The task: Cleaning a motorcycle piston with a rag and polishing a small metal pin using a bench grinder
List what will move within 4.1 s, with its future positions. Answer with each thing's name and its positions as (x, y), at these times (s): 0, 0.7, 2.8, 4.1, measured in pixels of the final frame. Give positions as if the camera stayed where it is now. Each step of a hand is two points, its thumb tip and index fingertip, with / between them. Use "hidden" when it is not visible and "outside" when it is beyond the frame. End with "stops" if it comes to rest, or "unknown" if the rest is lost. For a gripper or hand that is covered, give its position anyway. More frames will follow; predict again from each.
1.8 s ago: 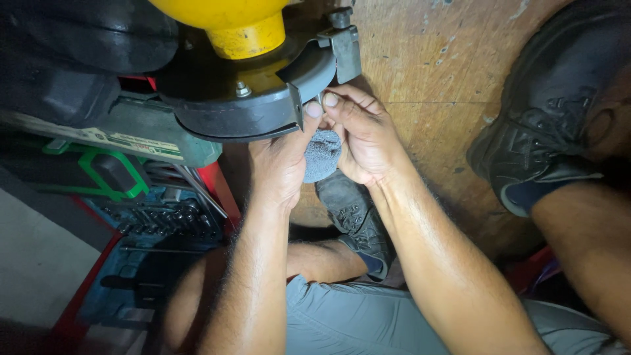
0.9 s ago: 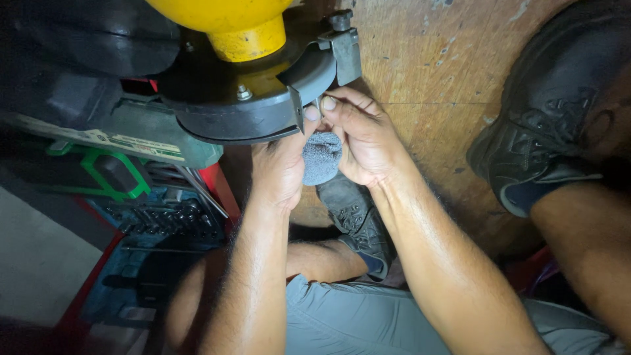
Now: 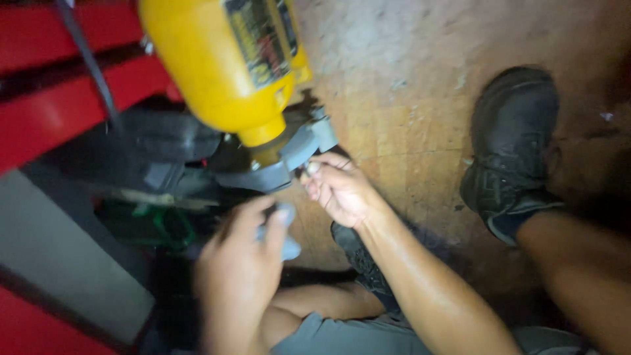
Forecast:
blue-gray cloth rag: (282, 233) (189, 47) (274, 211) (325, 218)
left hand: (280, 215)/(272, 201) (305, 34)/(303, 29) (294, 253)/(289, 218) (300, 179)/(309, 179)

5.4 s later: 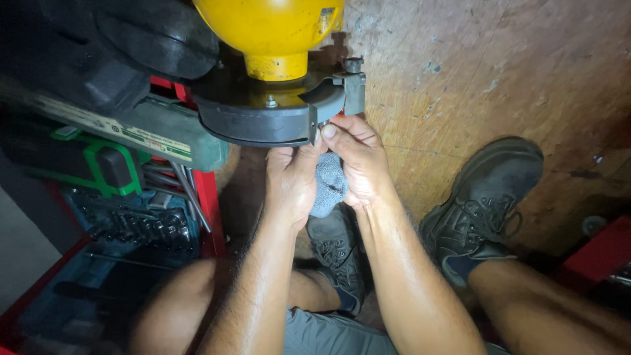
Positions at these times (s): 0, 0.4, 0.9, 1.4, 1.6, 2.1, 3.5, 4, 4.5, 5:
small hollow metal pin: (321, 127) (322, 126) (325, 128) (323, 127) (321, 128) (321, 130) (329, 138) (324, 136) (322, 132) (322, 130)
left hand: (329, 123)/(333, 118) (324, 131)/(328, 125) (325, 135)/(328, 130) (326, 130)/(329, 125) (322, 131)/(325, 127) (323, 129)/(324, 129) (327, 152)/(324, 138) (325, 149)/(320, 130) (320, 138)/(317, 125) (325, 133)/(323, 120)
right hand: (324, 129)/(327, 123) (323, 128)/(324, 124) (328, 125)/(324, 124) (325, 129)/(323, 124) (326, 129)/(324, 125) (324, 133)/(325, 126) (334, 151)/(333, 139) (327, 146)/(330, 136) (327, 136)/(329, 130) (323, 133)/(327, 127)

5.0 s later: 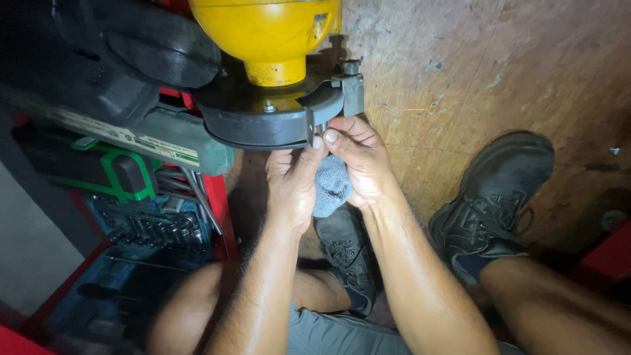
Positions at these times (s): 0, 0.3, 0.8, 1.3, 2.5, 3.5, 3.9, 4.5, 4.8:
small hollow metal pin: (322, 130) (322, 129) (322, 131) (322, 131) (324, 131) (321, 131) (323, 131) (324, 132) (333, 143)
left hand: (324, 133)/(323, 120) (327, 132)/(326, 120) (326, 135)/(320, 119) (327, 133)/(324, 118) (332, 134)/(325, 115) (327, 132)/(326, 120) (329, 137)/(322, 118) (330, 141)/(320, 119) (330, 156)/(321, 133)
right hand: (324, 134)/(328, 127) (321, 135)/(327, 129) (328, 130)/(327, 125) (326, 132)/(326, 127) (332, 130)/(329, 125) (326, 130)/(328, 125) (330, 130)/(327, 125) (332, 130)/(323, 132) (337, 146)/(331, 140)

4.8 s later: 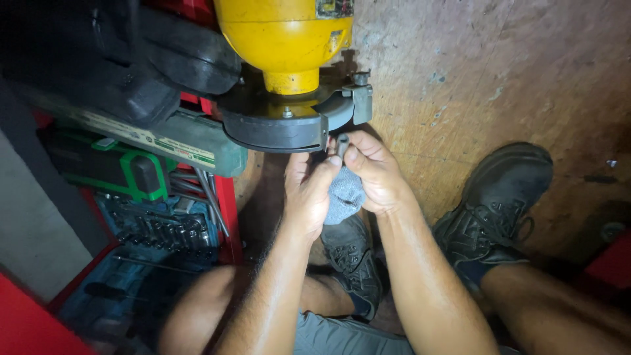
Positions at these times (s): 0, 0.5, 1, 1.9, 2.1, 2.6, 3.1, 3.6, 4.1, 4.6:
small hollow metal pin: (341, 147) (343, 163) (331, 140) stops
left hand: (339, 159)/(330, 137) (342, 168)/(334, 151) (331, 152)/(325, 135) (333, 144)/(327, 127) (334, 143)/(329, 126) (338, 143)/(330, 126) (338, 141)/(330, 123) (338, 142)/(331, 122) (341, 142)/(334, 123) (336, 142)/(329, 128)
right hand: (345, 150)/(339, 145) (346, 165)/(340, 153) (338, 146)/(336, 140) (337, 139)/(339, 133) (339, 140)/(339, 134) (339, 139)/(337, 134) (338, 139)/(336, 132) (339, 137)/(337, 132) (343, 135)/(337, 132) (340, 139)/(338, 134)

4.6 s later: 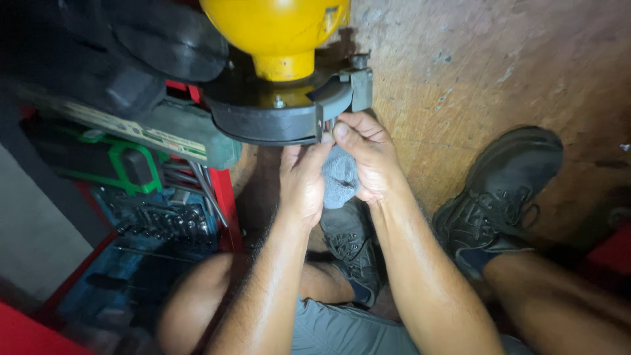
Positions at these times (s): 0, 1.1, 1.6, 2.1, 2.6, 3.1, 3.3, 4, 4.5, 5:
blue-gray cloth rag: (339, 178) (355, 229) (316, 115) (302, 74) (463, 73) hidden (461, 277) (337, 262) (323, 212) (329, 179)
small hollow metal pin: (328, 126) (385, 196) (257, 253) (428, 157) hidden (587, 196) (499, 179) (391, 291) (427, 139) (350, 123)
left hand: (334, 133)/(326, 118) (275, 229)/(292, 191) unknown
right hand: (338, 129)/(336, 123) (400, 200)/(390, 187) (269, 251)/(259, 239) (430, 199)/(427, 120) unknown

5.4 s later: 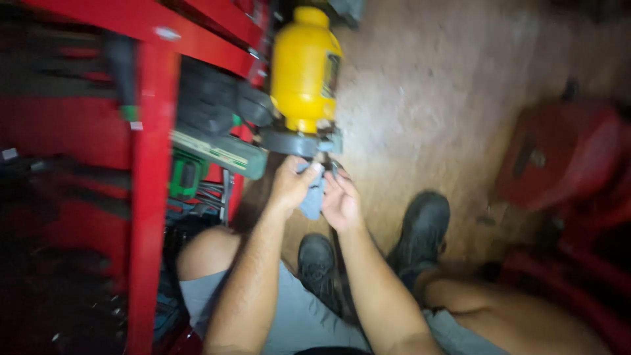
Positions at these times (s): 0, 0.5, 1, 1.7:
blue-gray cloth rag: (313, 195) (327, 198) (259, 258) hidden
left hand: (318, 166)/(311, 166) (274, 181)/(301, 172) (226, 292)/(233, 247) unknown
right hand: (338, 177)/(339, 173) (349, 167)/(345, 159) (290, 250)/(285, 231) unknown

